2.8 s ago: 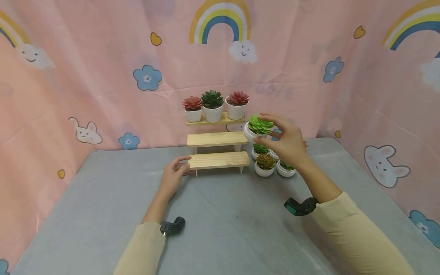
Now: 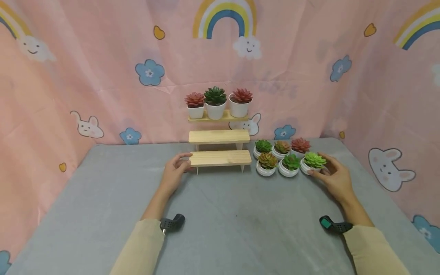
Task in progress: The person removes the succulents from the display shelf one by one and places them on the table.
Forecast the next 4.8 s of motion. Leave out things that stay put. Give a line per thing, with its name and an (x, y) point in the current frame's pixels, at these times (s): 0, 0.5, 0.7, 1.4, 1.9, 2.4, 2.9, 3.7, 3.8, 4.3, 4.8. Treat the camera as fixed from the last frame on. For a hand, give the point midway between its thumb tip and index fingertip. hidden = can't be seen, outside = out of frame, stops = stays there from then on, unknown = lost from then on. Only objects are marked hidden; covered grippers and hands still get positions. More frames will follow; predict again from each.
light green succulent in round white pot: (313, 163) (313, 163) (314, 163) (303, 163) stops
red succulent in tall round white pot: (240, 103) (240, 103) (240, 103) (240, 103) (240, 103) (240, 103) (239, 103) (249, 106) (253, 109) (267, 128) (277, 151)
right hand: (319, 160) (318, 160) (319, 159) (314, 129) (266, 98) (245, 97) (239, 98) (250, 103) (253, 106) (268, 124) (277, 147)

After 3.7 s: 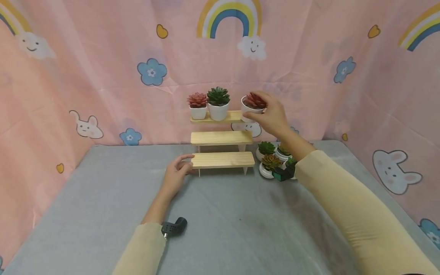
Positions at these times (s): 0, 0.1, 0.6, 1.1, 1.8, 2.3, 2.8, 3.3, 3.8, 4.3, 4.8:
red succulent in tall round white pot: (253, 106) (257, 110) (272, 129) (282, 152) (279, 165) (277, 169) (276, 173) (275, 178) (274, 181) stops
right hand: (253, 104) (257, 107) (272, 125) (282, 149) (280, 163) (278, 167) (277, 171) (275, 177) (274, 180) (278, 170) (273, 129)

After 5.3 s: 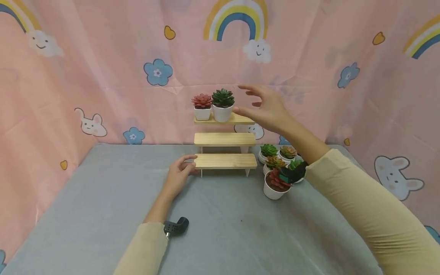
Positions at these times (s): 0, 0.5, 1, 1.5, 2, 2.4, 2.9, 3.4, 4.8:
dark green succulent in tall round white pot: (223, 105) (223, 105) (221, 105) (230, 103) (257, 104) (289, 119) (323, 150) (329, 169) (306, 184)
right hand: (241, 99) (223, 93) (219, 98) (229, 96) (255, 97) (285, 109) (320, 143) (327, 163) (302, 180)

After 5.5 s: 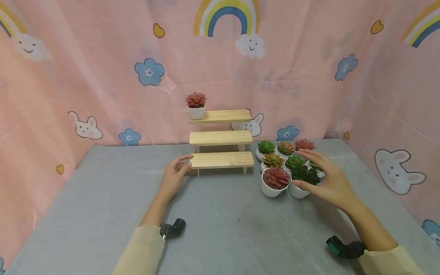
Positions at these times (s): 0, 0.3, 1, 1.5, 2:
right hand: (300, 167) (291, 146) (242, 97) (210, 91) (199, 99)

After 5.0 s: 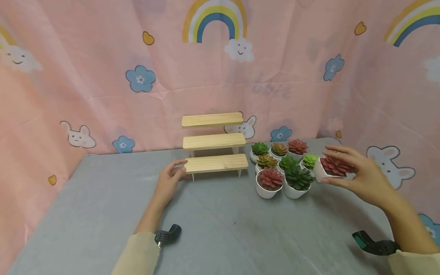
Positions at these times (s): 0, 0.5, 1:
red succulent in square white pot: (331, 170) (330, 175) (325, 181)
right hand: (328, 167) (326, 173) (318, 181)

